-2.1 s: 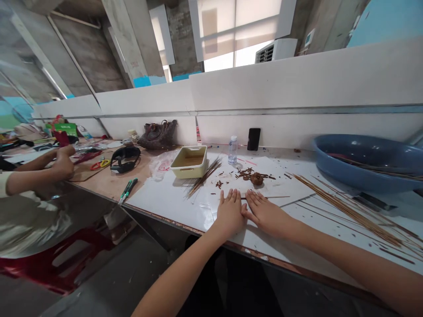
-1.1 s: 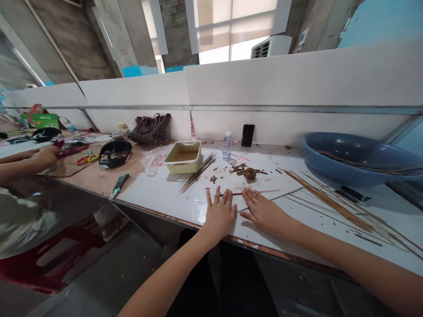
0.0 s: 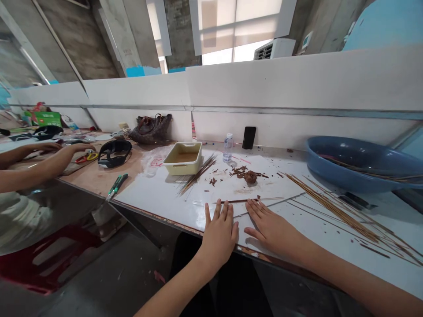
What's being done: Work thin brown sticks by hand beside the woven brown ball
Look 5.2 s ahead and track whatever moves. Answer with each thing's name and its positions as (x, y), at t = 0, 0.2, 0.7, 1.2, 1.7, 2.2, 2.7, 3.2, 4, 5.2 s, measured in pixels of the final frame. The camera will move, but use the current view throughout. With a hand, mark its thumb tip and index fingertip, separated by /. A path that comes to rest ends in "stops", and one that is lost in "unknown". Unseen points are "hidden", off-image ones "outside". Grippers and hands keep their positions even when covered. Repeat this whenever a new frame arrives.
left hand: (238, 222)/(235, 206) (244, 212)/(239, 196) (242, 206)/(236, 193) (240, 205)/(235, 193) (240, 208)/(238, 196) (243, 201)/(246, 204) (248, 203)/(250, 203) (247, 202)/(250, 198) (249, 205)/(251, 205) (242, 201)/(247, 204)
right hand: (245, 231)/(243, 205) (239, 219)/(237, 197) (240, 213)/(238, 194) (242, 215)/(240, 195) (257, 198)/(253, 197) (257, 203)/(255, 200) (256, 202)/(254, 202) (268, 188)/(266, 191) (254, 205)/(250, 204) (267, 197)/(264, 201)

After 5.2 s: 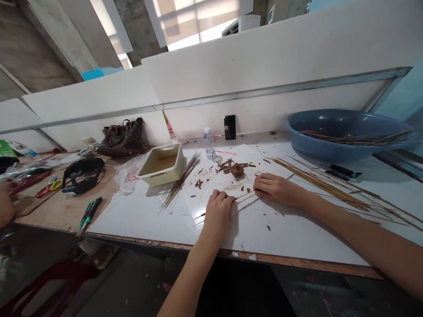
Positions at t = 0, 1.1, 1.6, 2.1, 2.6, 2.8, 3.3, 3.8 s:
thin stick coated with brown paste: (231, 202) (229, 201) (232, 204) (232, 202) (234, 205) (241, 202) stops
left hand: (231, 202)/(237, 203) (229, 202)/(234, 202) (232, 204)/(238, 204) (233, 203)/(238, 202) (235, 197)/(241, 191) (214, 170)/(237, 152) (202, 95)/(212, 73) (214, 106)/(217, 91)
right hand: (256, 192)/(253, 197) (269, 172)/(259, 159) (259, 182)/(262, 188) (268, 183)/(252, 172) (254, 186)/(250, 165) (233, 193)/(225, 168) (221, 116)/(214, 115) (228, 114)/(221, 115)

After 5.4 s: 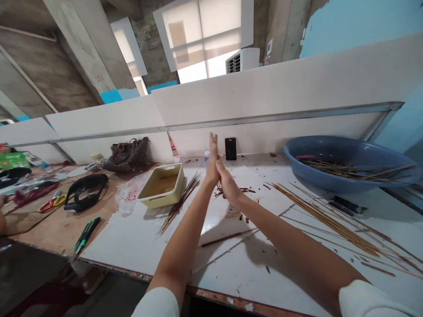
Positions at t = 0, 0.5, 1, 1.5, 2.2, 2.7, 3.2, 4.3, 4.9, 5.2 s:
thin stick coated with brown paste: (239, 233) (239, 233) (239, 233) (239, 233) (231, 239) (235, 239) (235, 233) (234, 237) (234, 242) (232, 229)
right hand: (212, 164)/(208, 155) (242, 145)/(240, 136) unknown

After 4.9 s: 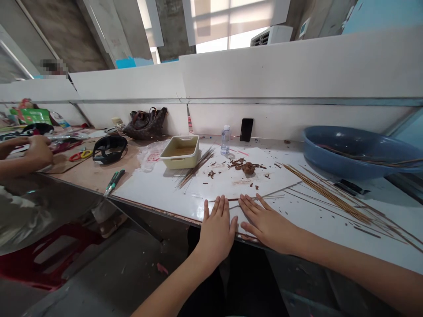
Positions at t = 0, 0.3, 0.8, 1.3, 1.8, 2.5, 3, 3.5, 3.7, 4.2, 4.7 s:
thin stick coated with brown paste: (243, 198) (242, 190) (241, 198) (241, 195) (241, 192) (242, 191) (241, 188) (240, 188) (242, 193) (241, 193) (242, 188)
left hand: (235, 214)/(229, 196) (232, 199)/(225, 185) (237, 216)/(232, 193) (236, 209)/(232, 190) (236, 203)/(229, 189) (233, 200)/(227, 187) (234, 197)/(226, 185) (232, 197)/(225, 184) (234, 206)/(227, 191) (234, 207)/(228, 190) (239, 206)/(231, 187)
right hand: (239, 223)/(234, 199) (233, 205)/(230, 186) (230, 212)/(228, 192) (229, 211)/(228, 191) (230, 209)/(229, 189) (233, 207)/(230, 187) (232, 206)/(230, 186) (233, 203)/(230, 185) (237, 213)/(234, 192) (236, 215)/(234, 192) (229, 205)/(228, 187)

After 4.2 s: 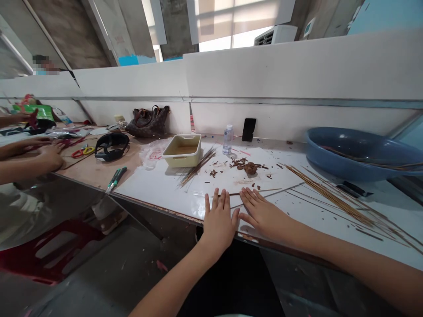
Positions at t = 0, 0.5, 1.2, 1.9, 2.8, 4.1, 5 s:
thin stick coated with brown paste: (243, 193) (244, 187) (245, 187) (243, 186) stops
left hand: (236, 206)/(230, 189) (240, 205)/(233, 186) (236, 206)/(233, 185) (233, 202)/(228, 186) (232, 195)/(226, 183) stops
right hand: (238, 214)/(236, 191) (231, 204)/(229, 186) (230, 207)/(231, 186) (233, 203)/(231, 185) (234, 203)/(234, 183) stops

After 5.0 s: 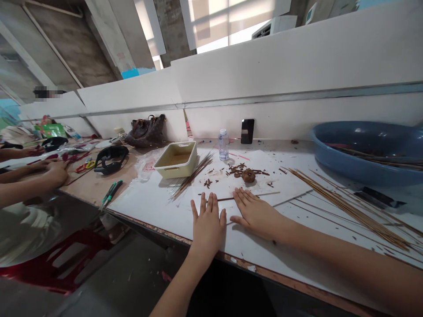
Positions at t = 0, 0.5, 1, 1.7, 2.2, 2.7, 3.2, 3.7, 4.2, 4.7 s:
left hand: (223, 212)/(218, 197) (223, 217)/(218, 200) (227, 227)/(222, 207) (233, 215)/(229, 198) (231, 218)/(227, 200) (231, 219)/(226, 202) (229, 213)/(224, 197) (228, 209)/(221, 195) (228, 212)/(221, 197) (225, 210)/(219, 197)
right hand: (230, 221)/(232, 195) (230, 227)/(232, 198) (230, 232)/(230, 205) (228, 221)/(227, 198) (229, 226)/(229, 200) (228, 230)/(230, 202) (228, 219)/(230, 196) stops

